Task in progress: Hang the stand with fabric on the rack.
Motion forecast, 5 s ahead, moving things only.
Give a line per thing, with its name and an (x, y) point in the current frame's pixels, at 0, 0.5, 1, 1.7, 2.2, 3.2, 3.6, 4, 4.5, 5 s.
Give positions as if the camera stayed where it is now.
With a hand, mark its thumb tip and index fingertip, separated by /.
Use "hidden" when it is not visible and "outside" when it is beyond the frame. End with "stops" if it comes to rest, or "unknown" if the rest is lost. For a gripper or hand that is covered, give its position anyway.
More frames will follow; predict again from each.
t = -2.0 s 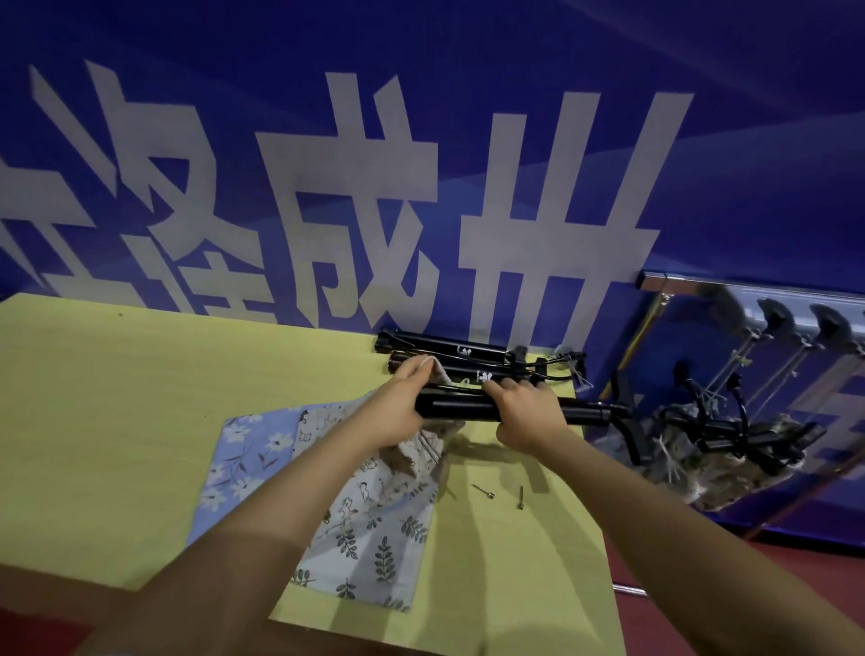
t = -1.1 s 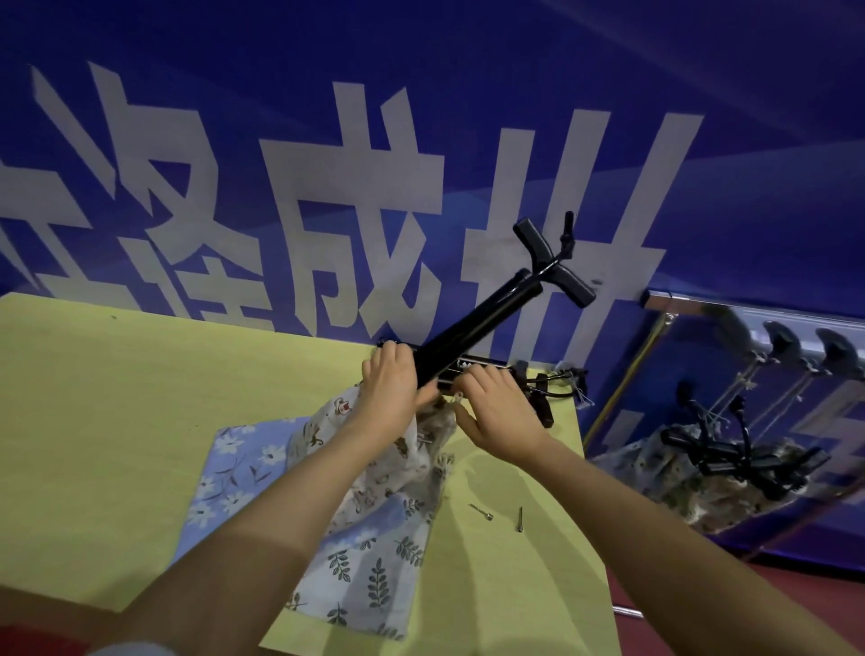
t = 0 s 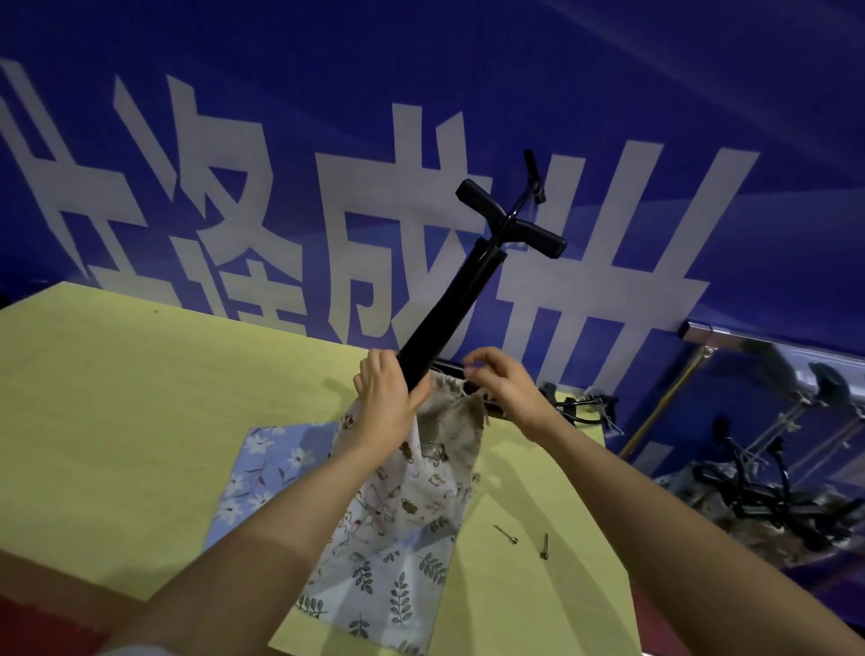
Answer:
black hand pump: (453, 306) (468, 332) (459, 363) (440, 404) (444, 417) (442, 361) (440, 361) (445, 358) (561, 360) (771, 490)
cream patterned drawstring bag: (412, 473) (413, 481) (412, 475) (413, 502) (427, 493) (406, 427) (407, 423) (416, 425) (514, 419) (692, 542)
left hand: (426, 368)/(399, 367) (404, 411)/(420, 349) (415, 360)/(412, 319) (458, 350)/(451, 308) (458, 350)/(461, 322) (460, 340)/(448, 328) (463, 313)/(453, 294) (475, 318)/(453, 309) (632, 310)/(588, 315) outside/(798, 436)
right hand: (463, 369)/(459, 365) (456, 335)/(463, 327) (445, 371)/(456, 355) (427, 413)/(442, 383) (494, 374)/(489, 384) (489, 220)/(488, 241) (481, 180)/(468, 202) (521, 167)/(496, 184) (756, 116)/(719, 140) outside

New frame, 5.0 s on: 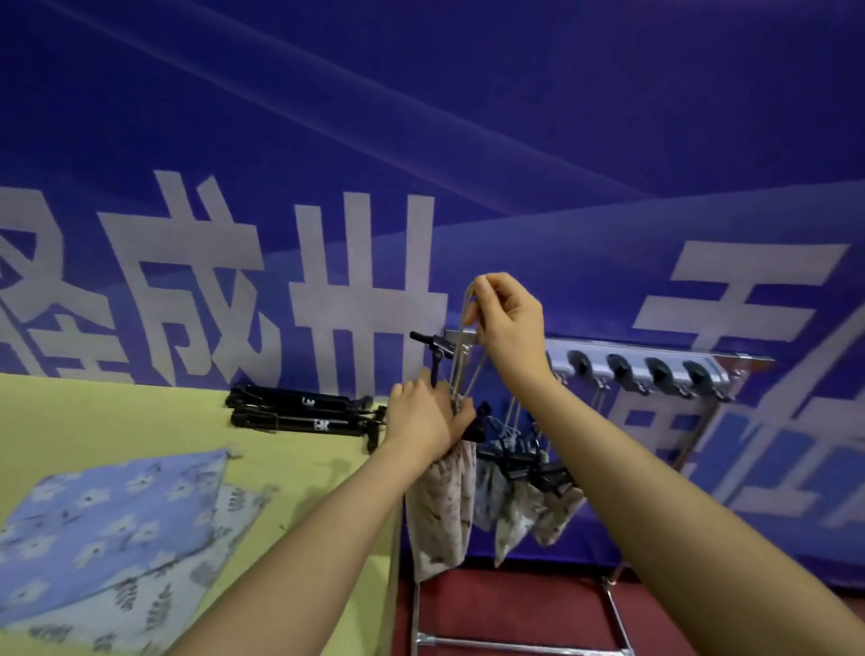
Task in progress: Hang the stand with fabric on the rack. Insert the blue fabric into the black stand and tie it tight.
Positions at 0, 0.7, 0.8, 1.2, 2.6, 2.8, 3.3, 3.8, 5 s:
black hand pump: (443, 440) (571, 506) (586, 502) (628, 480) (612, 466) (612, 466) hidden hidden hidden
cream patterned drawstring bag: (441, 503) (561, 558) (576, 557) (606, 542) (595, 510) (595, 510) (595, 510) hidden hidden
blue floral drawstring bag: (115, 530) (115, 530) (115, 530) (115, 530) (115, 530) (115, 530) (115, 530) (106, 502) (93, 455)
left hand: (467, 395)/(439, 392) (580, 427)/(574, 442) (593, 423)/(591, 436) (632, 394)/(634, 406) (454, 426)/(457, 430) (375, 443)/(378, 445) (229, 494)/(231, 491) (204, 497)/(197, 500) (207, 448)/(223, 411)
right hand: (481, 281)/(468, 301) (584, 419)/(589, 435) (602, 419)/(606, 436) (650, 394)/(652, 405) (492, 429)/(495, 437) (416, 445)/(416, 453) (290, 479)/(283, 485) (237, 479)/(214, 467) (252, 446)/(261, 443)

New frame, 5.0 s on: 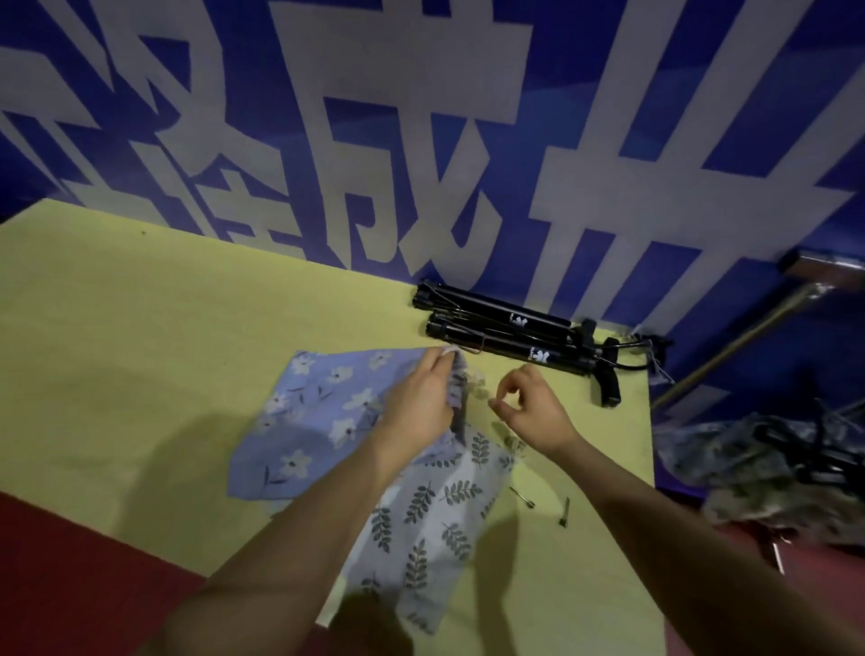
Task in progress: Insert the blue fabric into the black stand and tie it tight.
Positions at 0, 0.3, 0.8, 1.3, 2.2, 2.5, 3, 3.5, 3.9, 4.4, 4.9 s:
blue floral drawstring bag: (338, 417) (336, 424) (338, 422) (324, 412) (348, 399) (345, 394) (342, 392) (339, 407) (337, 412) (308, 405) (362, 401)
black hand pump: (508, 317) (508, 317) (508, 317) (508, 317) (499, 315) (497, 317) (519, 310) (527, 368) (509, 398) (504, 336) (454, 270)
small metal inflation needle: (522, 498) (516, 475) (506, 435) hidden hidden hidden hidden hidden hidden hidden hidden
left hand: (439, 395)/(452, 344) (439, 417)/(451, 360) (423, 412)/(434, 348) (416, 380)/(415, 318) (445, 330)/(434, 282) (437, 328)/(429, 283) (420, 344)/(409, 291) (393, 385)/(367, 308) (382, 398)/(384, 312) (441, 388)/(430, 345) (412, 328)/(398, 315)
right hand: (487, 396)/(498, 393) (511, 497)/(526, 477) (499, 413)/(500, 414) (425, 372)/(419, 378) (503, 327)/(515, 301) (503, 326)/(511, 308) (507, 321)/(513, 294) (523, 387)/(520, 354) (512, 409)/(495, 373) (479, 364)/(467, 353) (440, 356)/(451, 333)

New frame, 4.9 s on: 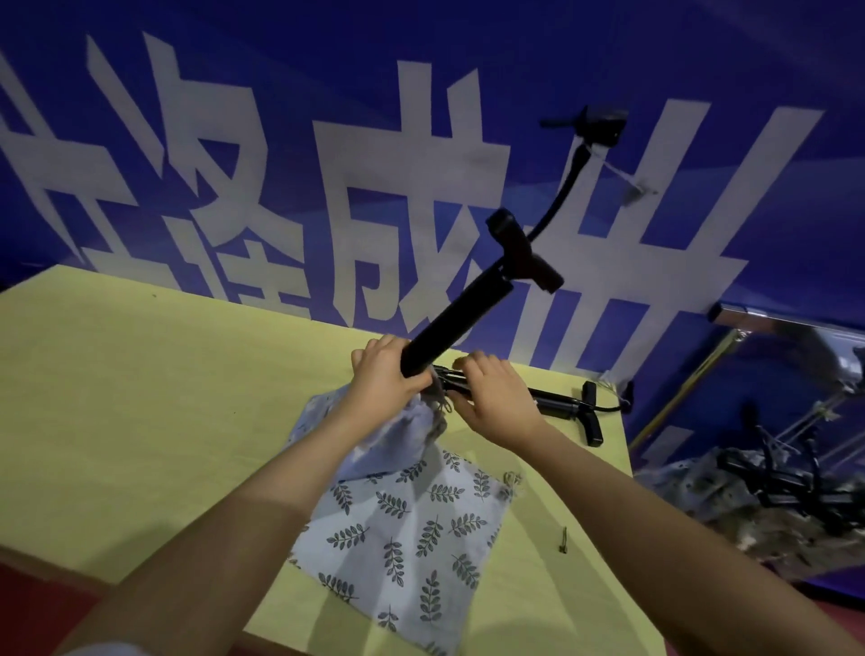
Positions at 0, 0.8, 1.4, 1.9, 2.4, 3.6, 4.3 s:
blue floral drawstring bag: (376, 436) (409, 430) (405, 443) (400, 461) (398, 453) (804, 550) outside
black hand pump: (459, 317) (415, 307) (416, 340) (404, 371) (418, 371) (788, 459) (857, 548)
left hand: (427, 363)/(414, 353) (408, 360)/(388, 356) (417, 389)/(396, 335) (402, 317)/(368, 291) (437, 315)/(421, 294) (767, 440)/(717, 418) outside
right hand: (450, 386)/(458, 369) (460, 328)/(454, 336) (426, 312)/(431, 311) (399, 361)/(408, 347) (475, 324)/(464, 313) outside outside

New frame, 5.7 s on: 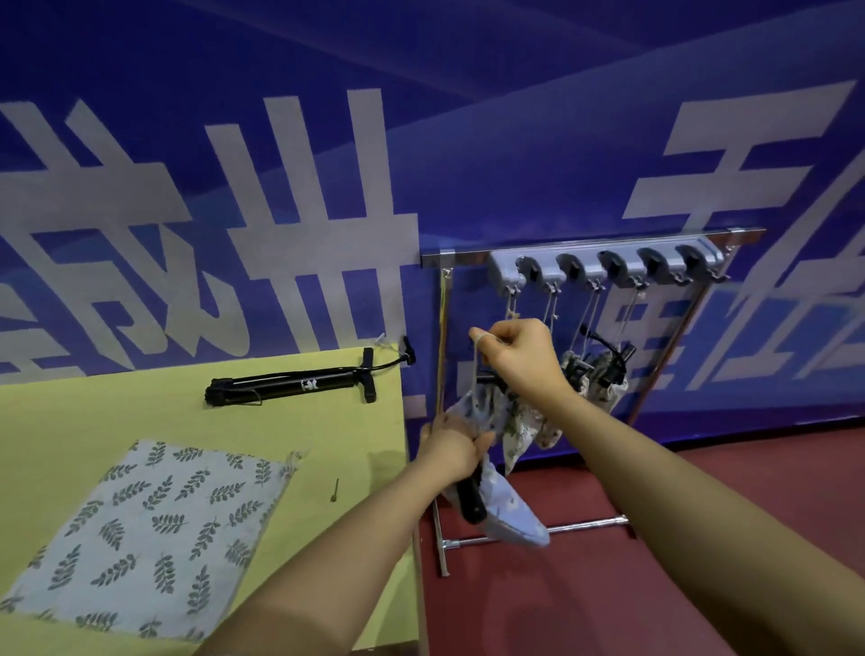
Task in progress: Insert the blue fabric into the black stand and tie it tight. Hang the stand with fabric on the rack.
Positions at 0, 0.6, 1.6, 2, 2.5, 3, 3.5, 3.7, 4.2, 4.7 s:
blue floral drawstring bag: (497, 494) (582, 480) (624, 386) (623, 410) (623, 410) (623, 410) (623, 410) (623, 410) hidden hidden
black hand pump: (469, 487) (560, 475) (643, 360) (637, 363) (637, 363) (637, 363) (637, 363) hidden hidden hidden
white leaf-print drawstring bag: (155, 538) (155, 538) (155, 538) (155, 538) (155, 538) (155, 538) (155, 538) (158, 521) (169, 511) (181, 498)
left hand: (489, 431)/(468, 441) (626, 408)/(599, 403) (671, 278)/(680, 288) (662, 294)/(661, 292) (607, 311)/(610, 317) (421, 384)/(431, 389) (278, 469)/(289, 463) (271, 500)/(270, 492) (263, 484)/(268, 494) (252, 471)/(248, 469)
right hand: (477, 326)/(500, 361) (626, 325)/(646, 357) (697, 266)/(695, 273) (688, 284)/(684, 289) (639, 308)/(636, 311) (461, 370)/(459, 377) (330, 437)/(324, 444) (310, 461)/(300, 463) (331, 486)/(321, 477) (317, 501)/(324, 487)

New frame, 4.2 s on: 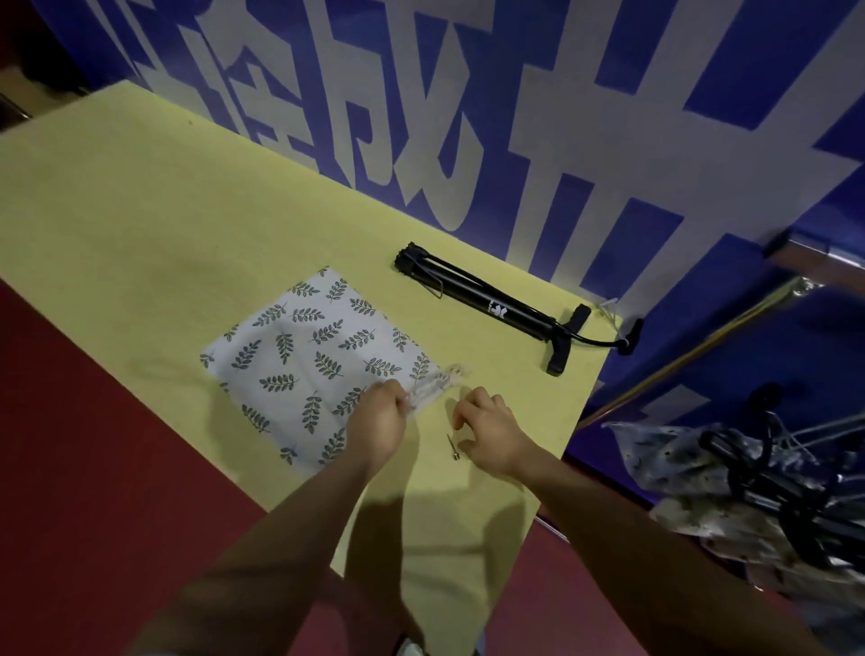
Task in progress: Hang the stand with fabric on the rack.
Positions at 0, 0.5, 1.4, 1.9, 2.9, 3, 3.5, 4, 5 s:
black hand pump: (484, 298) (484, 298) (484, 298) (494, 301) (511, 310) (521, 306) (538, 314) (531, 298) (552, 261)
white leaf-print drawstring bag: (318, 368) (330, 368) (364, 357) (368, 335) (372, 341) (369, 339) (369, 325) (354, 329) (365, 300)
left hand: (402, 393)/(402, 405) (400, 379)/(398, 375) (375, 272)/(396, 249) (379, 250)/(382, 219) (380, 270)/(405, 240) (387, 269)/(405, 233) (398, 264)/(421, 200) (391, 282)/(443, 223) (425, 265)/(466, 184)
right hand: (461, 440)/(456, 422) (440, 447)/(454, 438) (431, 339)/(419, 319) (459, 271)/(463, 267) (479, 304)/(500, 282) (485, 305)/(507, 282) (513, 321)/(519, 295) (499, 290)/(490, 266) (508, 256)/(498, 225)

